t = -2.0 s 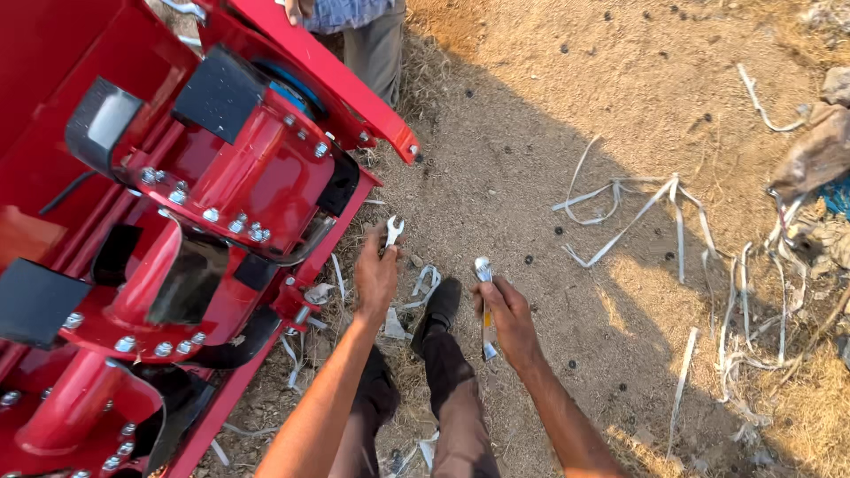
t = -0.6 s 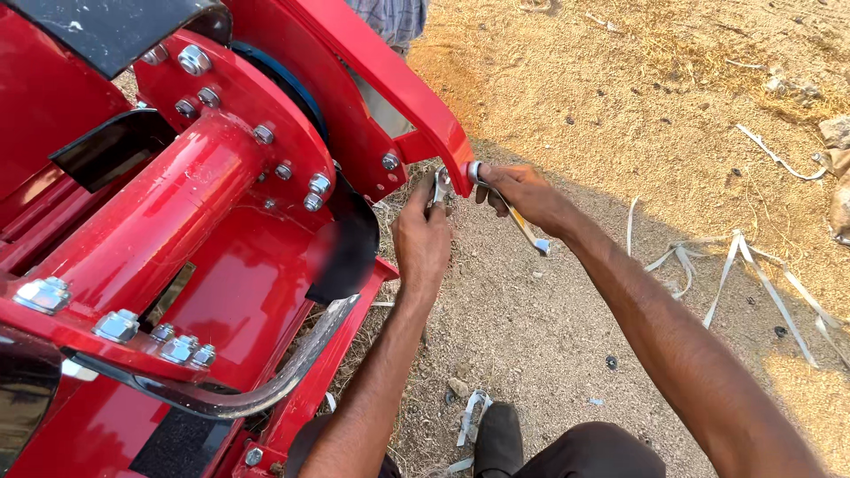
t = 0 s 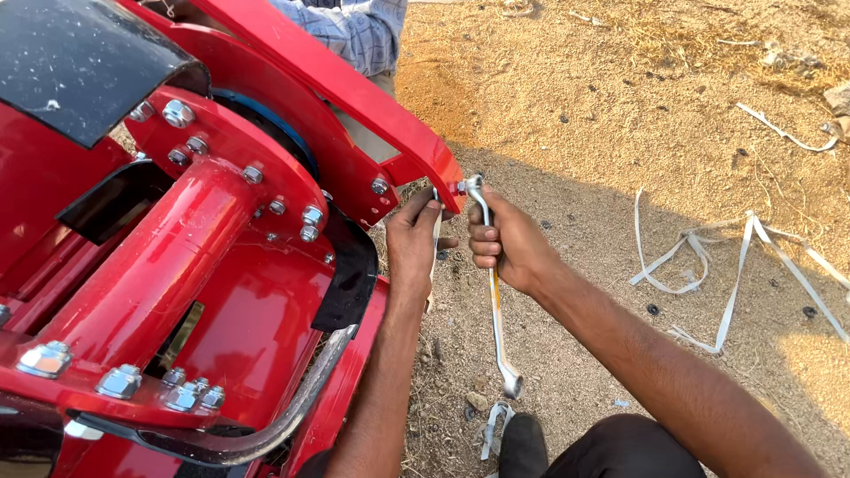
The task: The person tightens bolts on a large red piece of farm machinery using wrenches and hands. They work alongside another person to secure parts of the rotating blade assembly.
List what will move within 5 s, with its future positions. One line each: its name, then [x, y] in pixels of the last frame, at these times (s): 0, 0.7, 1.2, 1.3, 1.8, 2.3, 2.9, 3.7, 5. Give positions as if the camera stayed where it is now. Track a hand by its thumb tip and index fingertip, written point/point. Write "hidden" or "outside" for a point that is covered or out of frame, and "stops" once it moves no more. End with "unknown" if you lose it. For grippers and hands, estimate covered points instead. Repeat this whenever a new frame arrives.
small open-ended wrench: [434, 242] [433, 245] [428, 246] [428, 246] [432, 224] [428, 236] [428, 238] [429, 230] [424, 230]
long offset ring wrench: [494, 287] [482, 190] [503, 230] [489, 198] [501, 256] [513, 183] [485, 281] [484, 280] [477, 193]
left hand: [435, 203]/[440, 186] [434, 202]/[439, 187] [430, 206]/[434, 191] [430, 206]/[435, 191] [430, 200]/[432, 186] [429, 202]/[433, 187] [431, 203]/[435, 189] [427, 203]/[430, 188] [422, 202]/[422, 185]
right hand: [488, 190]/[478, 221] [475, 179]/[476, 204] [499, 177]/[485, 213] [487, 182]/[481, 205] [476, 184]/[470, 218] [475, 184]/[483, 198] [479, 191]/[472, 223] [471, 191]/[464, 223] [475, 180]/[476, 215]

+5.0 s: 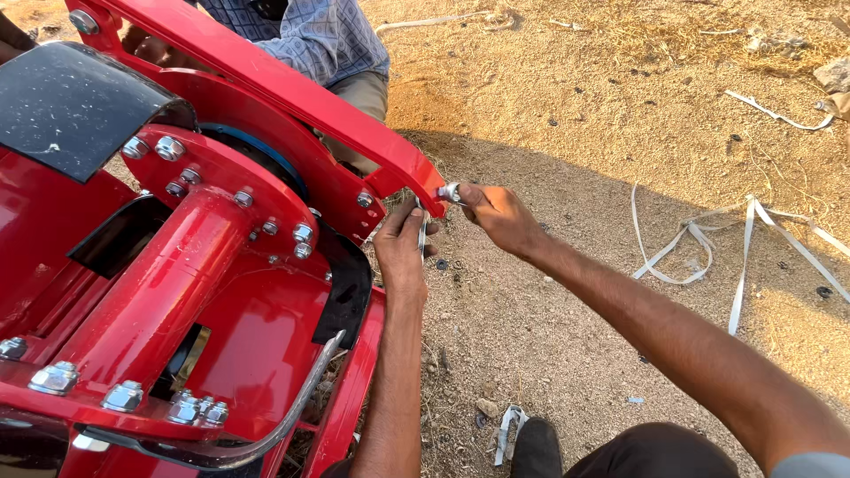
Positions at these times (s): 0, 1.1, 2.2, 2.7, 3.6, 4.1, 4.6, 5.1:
small open-ended wrench: [422, 239] [429, 246] [434, 232] [437, 237] [432, 229] [434, 215] [429, 209] [430, 229]
long offset ring wrench: [470, 199] [482, 272] [460, 98] [504, 246] hidden hidden hidden [482, 97]
left hand: [418, 212]/[417, 196] [420, 212]/[419, 197] [433, 211]/[429, 195] [433, 210]/[430, 192] [432, 214]/[425, 194] [436, 210]/[429, 190] [431, 209]/[426, 191] [427, 212]/[421, 191]
right hand: [466, 188]/[472, 221] [499, 345]/[491, 285] [457, 33]/[458, 37] [538, 308]/[522, 278] unknown

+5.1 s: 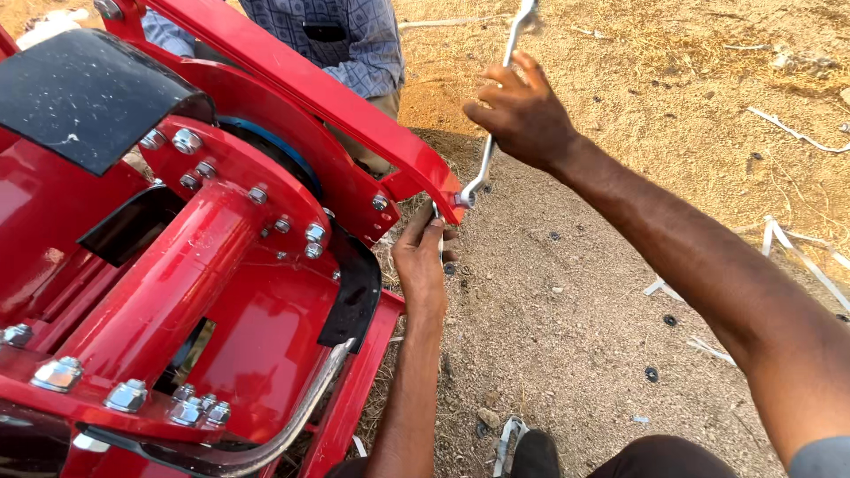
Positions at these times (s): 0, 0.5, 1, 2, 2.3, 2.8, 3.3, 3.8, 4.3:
small open-ended wrench: [440, 239] [439, 255] [438, 252] [433, 227] [436, 237] [433, 237] [429, 265] stops
long offset ring wrench: [499, 104] [498, 214] [490, 204] [508, 196] [514, 208] [489, 242] [509, 230] [500, 220] [505, 227]
right hand: [477, 107]/[470, 108] [498, 217]/[503, 216] [489, 205]/[493, 199] [516, 206]/[514, 213] [516, 213]/[526, 225] [501, 260]/[505, 295] [527, 241]/[512, 273] [508, 220]/[506, 247] [518, 235]/[511, 248]

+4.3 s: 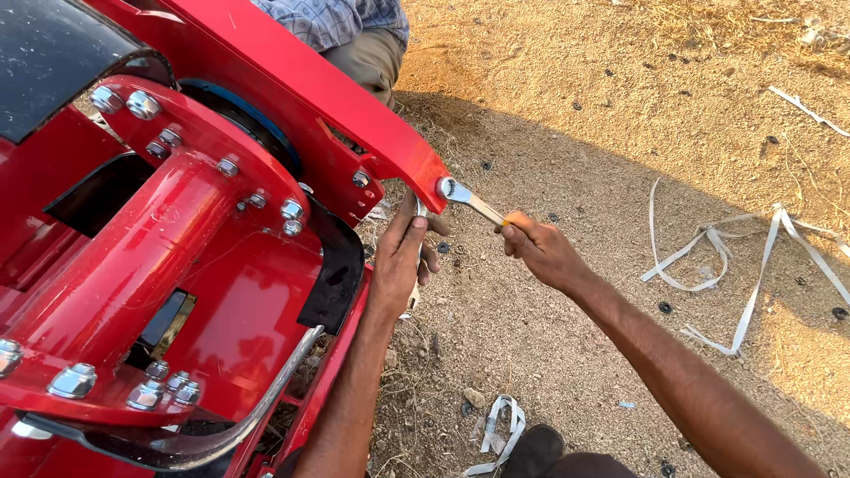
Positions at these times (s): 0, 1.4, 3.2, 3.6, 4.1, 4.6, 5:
small open-ended wrench: [418, 255] [425, 244] hidden hidden hidden hidden [398, 272]
long offset ring wrench: [495, 218] [511, 244] [445, 161] [445, 149] [385, 190] [426, 267] [423, 253]
left hand: [420, 219]/[417, 184] [428, 240]/[435, 264] unknown
right hand: [509, 227]/[501, 240] [521, 266]/[529, 287] [456, 187]/[452, 206] [448, 169]/[437, 175] [376, 190]/[361, 198] [357, 206]/[342, 209] [350, 189]/[343, 202]

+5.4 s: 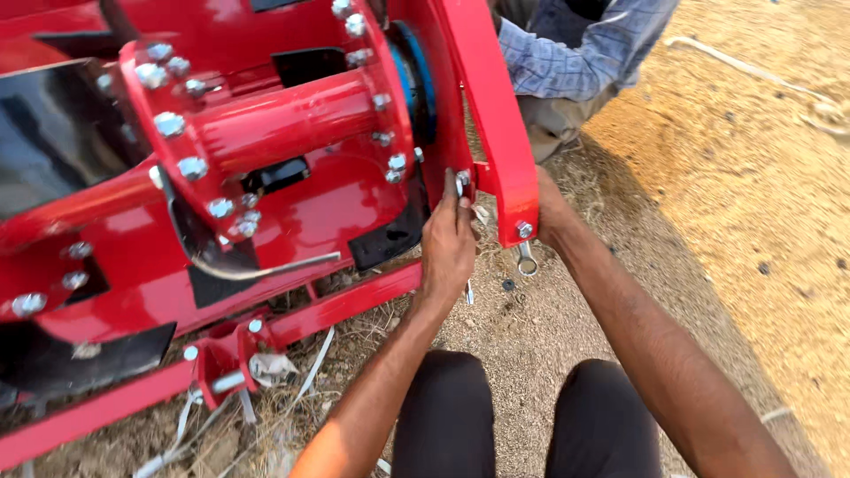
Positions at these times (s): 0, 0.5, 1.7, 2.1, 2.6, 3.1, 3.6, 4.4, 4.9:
small open-ended wrench: [466, 242] [481, 254] [471, 269] [446, 242] [486, 236] [487, 239] [485, 238] [488, 231] [485, 207]
long offset ring wrench: [526, 252] [524, 264] [483, 284] [483, 262] [498, 248] [515, 231] [528, 261] [522, 248] [526, 257]
left hand: [468, 197]/[451, 166] [474, 198]/[449, 165] [454, 189]/[440, 172] [441, 188]/[421, 170] [481, 177]/[450, 164] [482, 176]/[448, 163] [478, 179]/[454, 161] [486, 172]/[456, 157] [491, 175]/[458, 159]
right hand: [515, 161]/[499, 163] [503, 183]/[487, 178] [488, 172]/[469, 192] [459, 180]/[442, 191] [493, 166]/[471, 168] [495, 169]/[472, 171] [505, 175]/[499, 191] [506, 164]/[481, 173] [508, 169]/[481, 175]

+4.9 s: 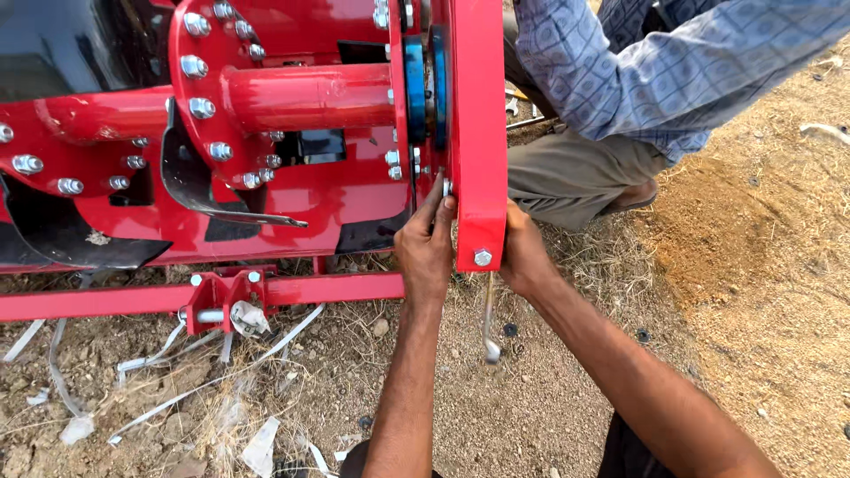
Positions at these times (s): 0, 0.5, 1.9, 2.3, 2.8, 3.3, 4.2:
long offset ring wrench: [490, 289] [500, 301] [505, 271] hidden hidden hidden hidden
right hand: [495, 199]/[471, 199] [500, 205]/[488, 200] [497, 210]/[489, 197] [476, 38]/[467, 27] outside outside [488, 172]/[485, 153]

